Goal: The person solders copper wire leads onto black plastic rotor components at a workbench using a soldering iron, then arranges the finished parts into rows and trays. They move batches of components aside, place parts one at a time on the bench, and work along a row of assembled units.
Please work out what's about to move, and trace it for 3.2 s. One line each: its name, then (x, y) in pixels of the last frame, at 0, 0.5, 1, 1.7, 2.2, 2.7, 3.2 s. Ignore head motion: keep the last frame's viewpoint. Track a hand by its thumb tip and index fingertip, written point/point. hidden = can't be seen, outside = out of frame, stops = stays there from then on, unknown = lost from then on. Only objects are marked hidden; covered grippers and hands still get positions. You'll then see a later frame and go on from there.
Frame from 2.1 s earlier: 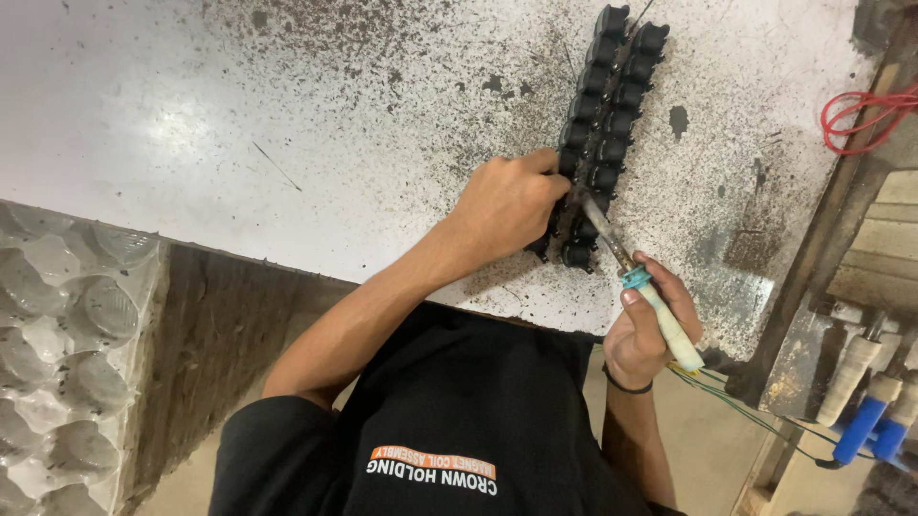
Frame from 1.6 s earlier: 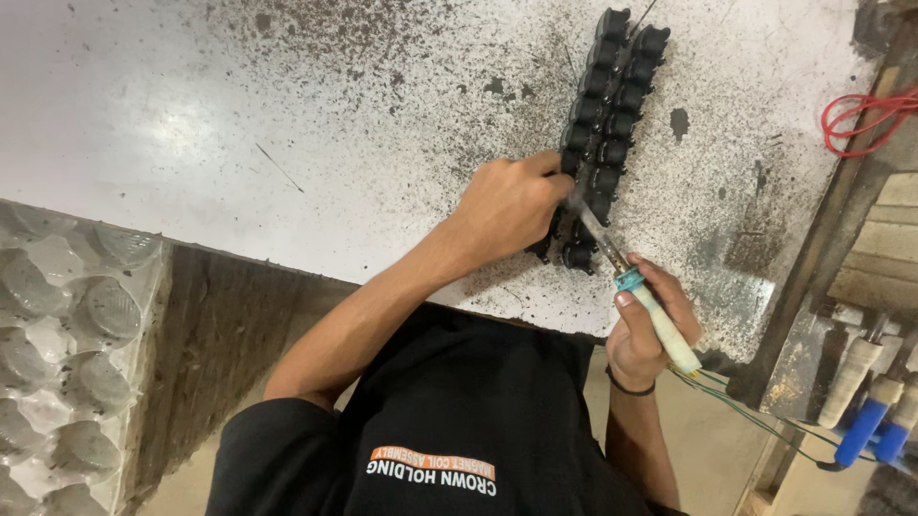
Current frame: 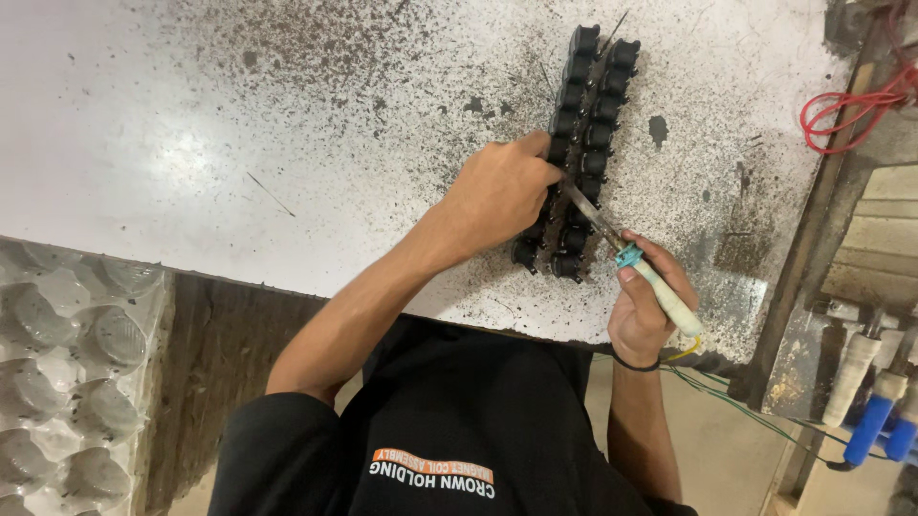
white soldering iron with teal collar: (633, 261) (633, 259) (629, 261) (624, 261) (730, 325) (821, 392) (830, 343)
left hand: (537, 186)/(542, 189) (538, 176)/(546, 180) (538, 180)/(541, 182) (546, 173)/(545, 171) (564, 311)/(570, 314) (575, 326)/(570, 337) (570, 327)/(567, 335)
right hand: (629, 272)/(641, 242) (629, 269)/(643, 241) (629, 273)/(644, 244) (623, 274)/(639, 245) (731, 337)/(757, 317) (810, 413)/(805, 374) (808, 373)/(824, 367)

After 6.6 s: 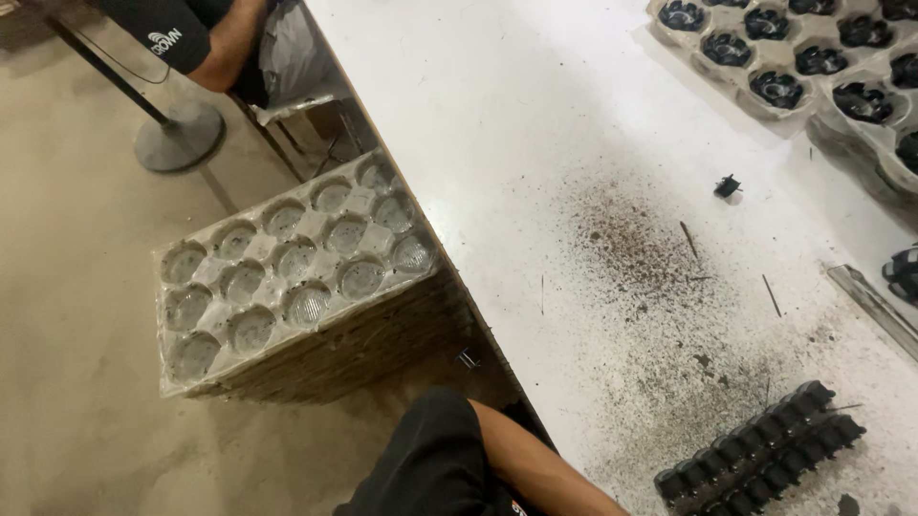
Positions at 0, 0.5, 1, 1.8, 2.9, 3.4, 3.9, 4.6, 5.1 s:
thin solder wire: hidden hidden (593, 387) (581, 386) (587, 401) (583, 404) (605, 405) (591, 413) (585, 412)
right hand: (862, 466)/(863, 460) outside outside outside outside outside outside outside outside

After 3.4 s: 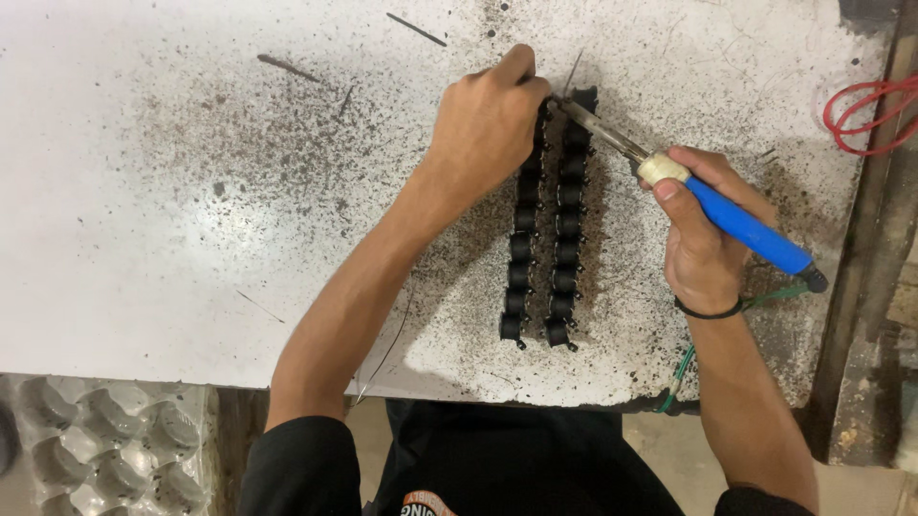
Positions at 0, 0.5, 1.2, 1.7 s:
blue-handled soldering iron: (691, 186) (705, 211) stops
left hand: (520, 97)/(529, 97) (518, 102)/(523, 98) (526, 133)/(536, 127) (533, 129)/(535, 125)
right hand: (665, 184)/(675, 153) (679, 207)/(687, 183) (672, 202)/(671, 183) (678, 204)/(676, 188)

